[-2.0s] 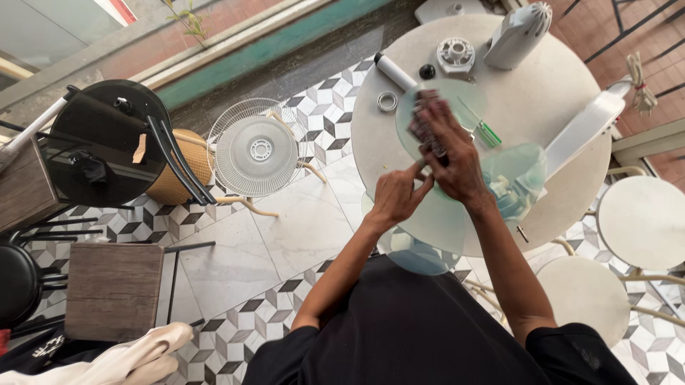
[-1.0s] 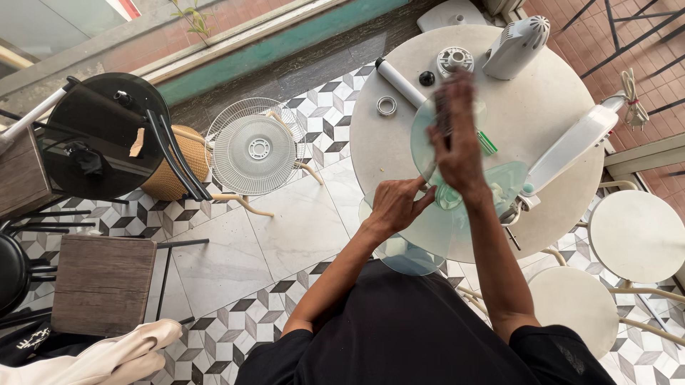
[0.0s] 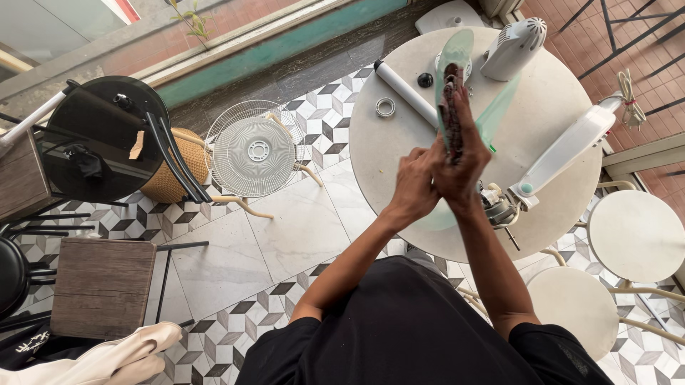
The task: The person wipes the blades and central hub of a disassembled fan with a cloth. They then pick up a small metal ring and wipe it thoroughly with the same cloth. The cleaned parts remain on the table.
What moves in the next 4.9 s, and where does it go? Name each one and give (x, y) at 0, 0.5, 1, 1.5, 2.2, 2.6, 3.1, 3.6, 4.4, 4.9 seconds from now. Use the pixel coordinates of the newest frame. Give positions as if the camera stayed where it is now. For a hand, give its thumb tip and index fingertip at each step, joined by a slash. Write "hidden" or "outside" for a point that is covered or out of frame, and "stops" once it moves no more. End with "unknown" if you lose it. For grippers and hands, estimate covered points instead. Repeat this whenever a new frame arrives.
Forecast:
translucent green fan blade: (455, 144) (430, 161) (414, 183) (412, 182) (412, 196) (411, 197) (403, 187) (408, 159) (414, 155) (430, 149)
maroon striped cloth: (452, 112) (479, 116) (472, 134) (486, 129) (410, 134) (404, 137) (386, 130) (362, 116) (371, 122) (382, 129)
left hand: (439, 178)/(440, 135) (418, 133)/(385, 101) (399, 124)/(417, 116) (376, 125)/(401, 112) (378, 137)/(400, 123) (413, 152)/(413, 134) (380, 129)/(392, 118) (352, 117)/(359, 102) (363, 127)/(358, 110) (385, 133)/(384, 123)
right hand: (444, 125)/(460, 97) (467, 131)/(482, 102) (466, 148)/(472, 129) (479, 139)/(495, 109) (399, 155)/(415, 114) (418, 164)/(413, 122) (446, 179)/(482, 159) (448, 191)/(433, 183) (429, 176)/(411, 178) (420, 164)/(432, 171)

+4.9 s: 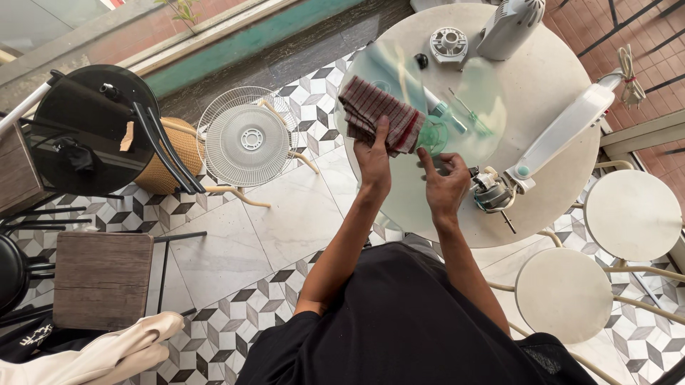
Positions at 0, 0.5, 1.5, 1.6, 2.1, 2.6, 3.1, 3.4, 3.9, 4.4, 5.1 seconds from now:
translucent green fan blade: (430, 136) (458, 142) (451, 149) (452, 149) (452, 150) (461, 152) stops
maroon striped cloth: (380, 115) (401, 170) (407, 135) (419, 139) (386, 113) (413, 117) (417, 122) (426, 132) (404, 111) (408, 112) (398, 102)
left hand: (383, 120)/(382, 109) (399, 175)/(386, 158) (415, 150)/(421, 125) (419, 161)/(427, 135) (396, 132)/(394, 102) (413, 133)/(418, 105) (416, 145)/(425, 114) (419, 156)/(432, 125) (408, 132)/(408, 98) (411, 138)/(411, 102) (403, 127)/(401, 92)
right hand: (420, 152)/(432, 159) (445, 156)/(468, 163) (451, 158)/(465, 172) (451, 157)/(465, 172) (453, 159)/(465, 171) (460, 160)/(472, 173) (460, 162)/(471, 176) (461, 161)/(471, 174) stops

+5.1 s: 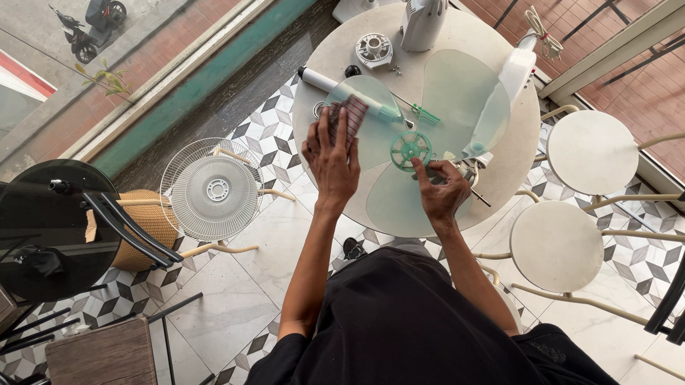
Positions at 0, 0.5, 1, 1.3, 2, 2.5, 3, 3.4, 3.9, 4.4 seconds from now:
maroon striped cloth: (342, 121) (353, 126) (377, 146) (342, 140) (336, 135) (344, 135) (397, 176) (378, 165) (397, 179) (388, 170)
left hand: (355, 142)/(342, 111) (362, 149)/(351, 115) (377, 172)/(377, 142) (352, 160)/(341, 131) (348, 155)/(336, 127) (352, 155)/(344, 127) (388, 202)/(398, 173) (384, 187)/(379, 158) (395, 204)/(399, 176) (392, 190)/(388, 161)

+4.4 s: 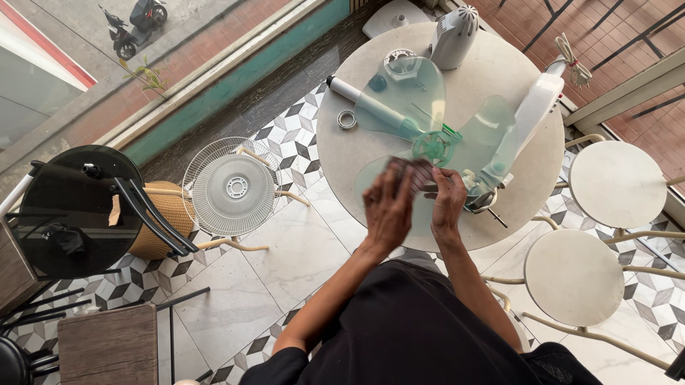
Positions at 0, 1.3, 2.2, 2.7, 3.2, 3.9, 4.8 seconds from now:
translucent green fan blade: (432, 149) (421, 155) (415, 154) stops
maroon striped cloth: (407, 178) (409, 200) (405, 200) (426, 192) (410, 199) (427, 192) (417, 195)
left hand: (409, 198)/(408, 168) (384, 176)/(383, 181) (381, 175)/(381, 180) (377, 177)/(380, 183) (379, 177)/(382, 183) (381, 183)/(384, 188) (381, 183)/(385, 189)
right hand: (437, 171)/(434, 173) (401, 214)/(411, 182) (396, 221)/(400, 187) (413, 213)/(420, 180) (402, 224)/(404, 190) (413, 212)/(420, 181) (405, 219)/(411, 190)

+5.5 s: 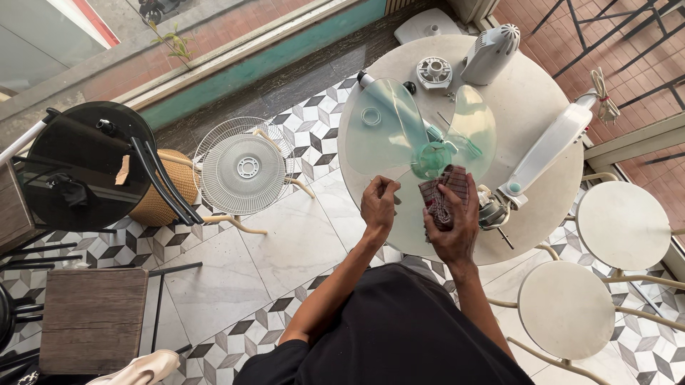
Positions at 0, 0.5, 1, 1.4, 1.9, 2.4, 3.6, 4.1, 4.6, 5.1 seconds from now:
translucent green fan blade: (431, 161) (436, 180) (410, 181) (413, 194) (404, 191) (406, 198) (418, 200) (436, 197) stops
maroon striped cloth: (443, 196) (444, 216) (467, 211) (456, 186) (468, 163) (484, 176) (495, 179) (504, 177) (493, 184) (486, 182)
left hand: (396, 183)/(396, 189) (429, 192)/(412, 187) (413, 181)/(399, 184) (417, 192)/(403, 191) (406, 187)/(393, 190) (407, 190)/(397, 199) (422, 190)/(400, 203) (439, 186)/(418, 198) (440, 185)/(418, 205) (439, 184)/(417, 206)
right hand: (424, 214)/(440, 188) (426, 228)/(440, 209) (449, 212)/(461, 199) (448, 188)/(455, 169) (452, 176)/(470, 148) (461, 181)/(488, 157) (474, 185)/(501, 163) (479, 183)/(506, 158) (471, 194)/(497, 168) (475, 190)/(493, 163)

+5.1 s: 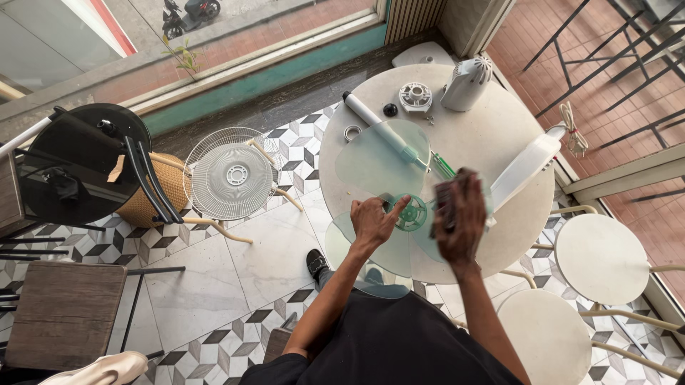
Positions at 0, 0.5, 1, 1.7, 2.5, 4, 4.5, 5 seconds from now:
translucent green fan blade: (409, 213) (408, 218) (417, 227) (415, 231) (417, 231) (413, 233) (413, 230) (389, 204)
maroon striped cloth: (454, 201) (465, 202) (436, 159) (419, 160) (430, 158) (408, 169) (442, 163) (507, 197)
left hand: (410, 201)/(390, 221) (410, 205)/(388, 218) (424, 219)/(405, 221) (423, 222)/(398, 224) (425, 225)/(400, 224) (421, 229)/(402, 225) (422, 222)/(398, 221) (388, 196)/(379, 185)
right hand: (443, 208)/(460, 183) (455, 208)/(475, 184) (424, 172)/(435, 140) (407, 177)/(419, 143) (413, 172)/(429, 138) (392, 190)/(406, 153) (425, 172)/(440, 143) (505, 196)/(524, 174)

